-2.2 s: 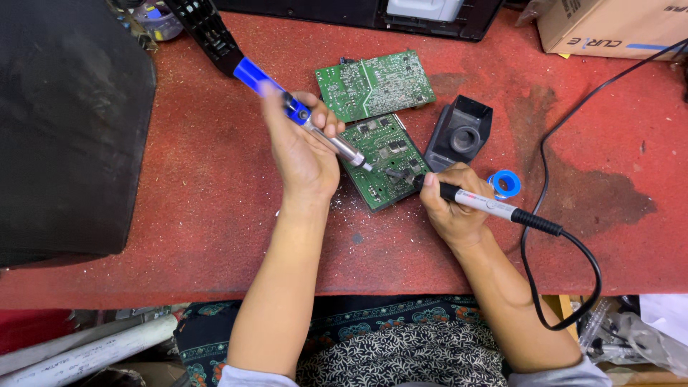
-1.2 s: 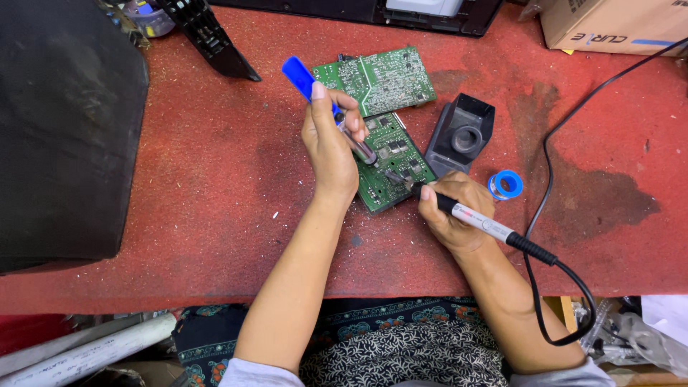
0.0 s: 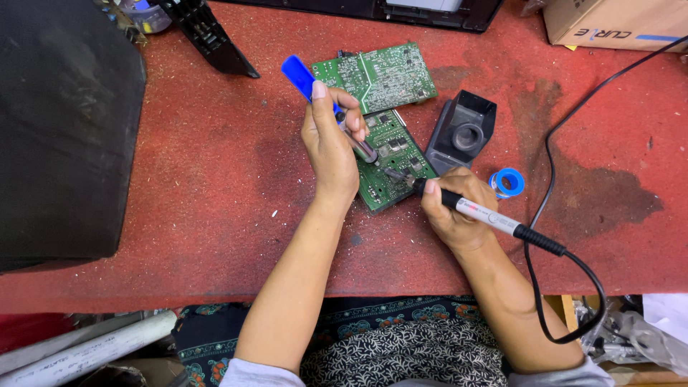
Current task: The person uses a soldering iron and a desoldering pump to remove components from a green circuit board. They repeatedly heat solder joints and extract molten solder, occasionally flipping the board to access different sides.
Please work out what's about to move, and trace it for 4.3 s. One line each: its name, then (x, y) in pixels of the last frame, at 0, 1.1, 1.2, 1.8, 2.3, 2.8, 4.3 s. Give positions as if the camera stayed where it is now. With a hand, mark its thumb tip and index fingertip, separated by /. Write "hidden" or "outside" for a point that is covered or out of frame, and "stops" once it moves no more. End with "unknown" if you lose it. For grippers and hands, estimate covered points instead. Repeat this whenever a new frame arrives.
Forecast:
blue and silver desoldering pump: (334, 114) (332, 114) (332, 115) (333, 116) (310, 119) (310, 127) (307, 134)
corded soldering iron: (469, 207) (477, 203) (477, 204) (480, 201) (468, 205) (474, 194) (470, 188)
left hand: (317, 89)/(353, 104) (313, 92)/(350, 104) (313, 91)/(350, 105) (314, 93)/(351, 106) (286, 97)/(327, 106) (287, 103)/(327, 115) (280, 115)/(322, 123)
right hand: (429, 181)/(436, 185) (435, 179)/(443, 183) (436, 179)/(443, 183) (438, 177)/(444, 180) (423, 185)/(431, 187) (431, 176)/(436, 179) (429, 167)/(433, 179)

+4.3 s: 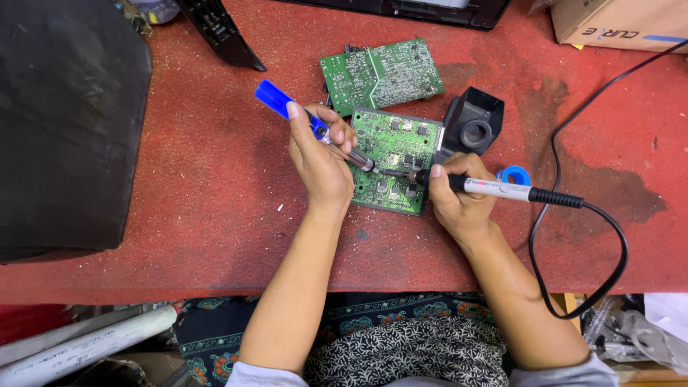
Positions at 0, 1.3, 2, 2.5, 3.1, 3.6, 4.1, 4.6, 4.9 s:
blue and silver desoldering pump: (317, 128) (421, 168) (280, 145) (281, 119) (317, 130) stops
corded soldering iron: (478, 186) (529, 177) (505, 175) (489, 179) (483, 179) (481, 182) (478, 186) (480, 187) (473, 196)
left hand: (291, 109)/(332, 118) (441, 179)/(435, 128) (217, 135)/(305, 156) (255, 101)/(278, 81) (296, 120)/(322, 108) (298, 124)/(324, 110) stops
right hand: (437, 164)/(440, 176) (490, 154)/(490, 163) (466, 154)/(468, 162) (449, 160)/(453, 166) (443, 162)/(446, 168) (442, 165)/(445, 170) (439, 166)/(444, 174) (442, 168)/(444, 174) (436, 173)/(440, 177)

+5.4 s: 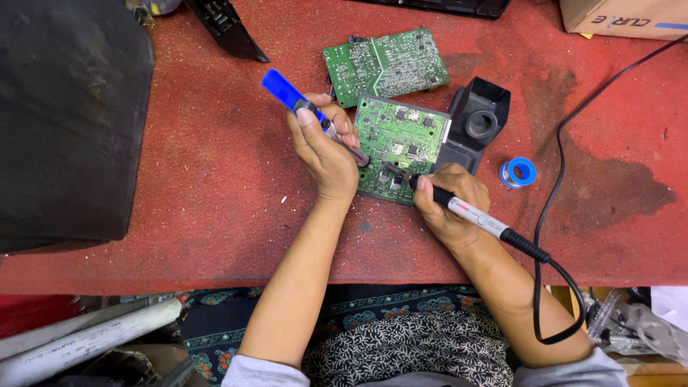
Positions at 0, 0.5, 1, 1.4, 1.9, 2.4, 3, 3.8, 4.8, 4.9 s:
blue and silver desoldering pump: (320, 119) (320, 119) (321, 119) (321, 120) (323, 121) (307, 123) (317, 120) (377, 118) (303, 108) (311, 112)
corded soldering iron: (458, 206) (455, 209) (454, 210) (454, 211) (456, 211) (447, 211) (453, 209) (532, 181) (481, 172) (480, 171)
left hand: (300, 112)/(325, 100) (299, 112)/(326, 101) (303, 113)/(328, 102) (303, 115)/(330, 103) (304, 117)/(330, 104) (283, 119)/(310, 103) (293, 118)/(322, 101) (389, 121)/(385, 94) (280, 95)/(304, 80) (287, 100)/(311, 86)
right hand: (421, 177)/(431, 181) (419, 178)/(428, 184) (419, 180)/(428, 186) (416, 181)/(425, 187) (419, 179)/(427, 186) (412, 180)/(421, 185) (416, 179)/(424, 185) (501, 151)/(499, 161) (443, 153)/(447, 159) (441, 152)/(445, 158)

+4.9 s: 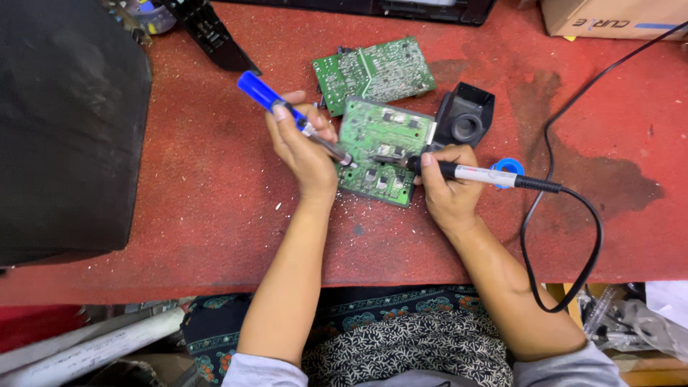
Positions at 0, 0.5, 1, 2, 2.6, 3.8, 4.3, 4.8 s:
blue and silver desoldering pump: (299, 120) (305, 125) (308, 124) (310, 122) (311, 120) (345, 122) (286, 127) (287, 115)
corded soldering iron: (466, 172) (456, 183) (451, 191) (438, 208) (439, 205) (497, 185) (501, 173) (471, 152)
left hand: (275, 110)/(299, 96) (286, 116)/(309, 107) (289, 116)/(312, 106) (293, 115)/(318, 106) (296, 112)/(321, 105) (358, 116)/(349, 91) (248, 103)/(308, 130) (265, 101)/(275, 87)
right hand: (428, 155)/(432, 160) (416, 164)/(423, 165) (410, 173)/(420, 170) (398, 179)/(409, 181) (401, 178)/(411, 178) (461, 155)/(468, 161) (466, 148)/(470, 155) (437, 135)/(440, 141)

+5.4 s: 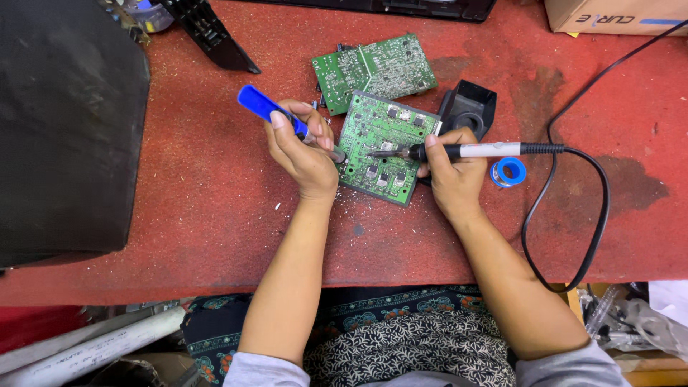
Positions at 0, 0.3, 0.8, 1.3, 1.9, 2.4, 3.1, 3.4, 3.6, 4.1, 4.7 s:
corded soldering iron: (468, 151) (468, 150) (469, 150) (469, 151) (464, 148) (465, 151) (454, 186) stops
left hand: (274, 116)/(304, 110) (277, 114)/(308, 110) (283, 113)/(313, 110) (283, 114)/(312, 111) (283, 112)/(314, 111) (283, 113)/(315, 111) (291, 118)/(320, 115) stops
right hand: (429, 137)/(432, 144) (430, 137)/(434, 145) (431, 137)/(434, 144) (431, 138)/(434, 145) (422, 134)/(428, 145) (422, 136)/(428, 146) (419, 162)/(428, 170) (417, 167)/(423, 172) (418, 165)/(424, 169) (420, 165)/(426, 173) (420, 162)/(429, 173)

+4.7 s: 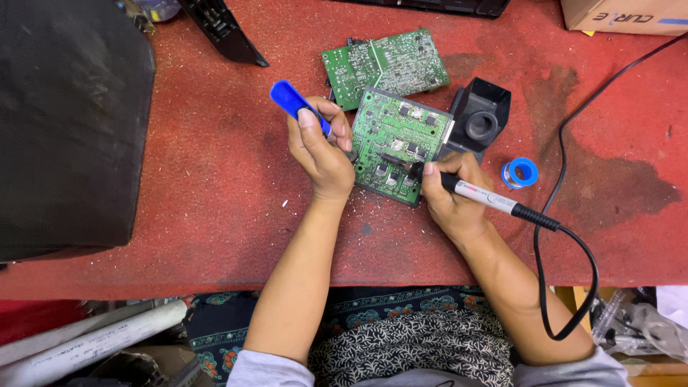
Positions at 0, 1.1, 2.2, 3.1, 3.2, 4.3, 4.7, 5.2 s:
blue and silver desoldering pump: (319, 124) (340, 118) (301, 107) (335, 173) stops
corded soldering iron: (466, 189) (491, 181) (534, 154) (493, 175) (492, 175) (442, 253) (438, 254) (458, 232)
left hand: (302, 113)/(333, 111) (355, 110)/(355, 102) (289, 66)/(305, 58) (366, 158)/(346, 166) (367, 157)/(346, 166) (368, 162)/(347, 165) stops
right hand: (433, 161)/(441, 172) (457, 154)/(461, 162) (504, 129)/(499, 141) (457, 151)/(462, 161) (455, 152)/(460, 162) (415, 207)/(425, 214) (414, 208)/(423, 217) (423, 199)/(435, 199)

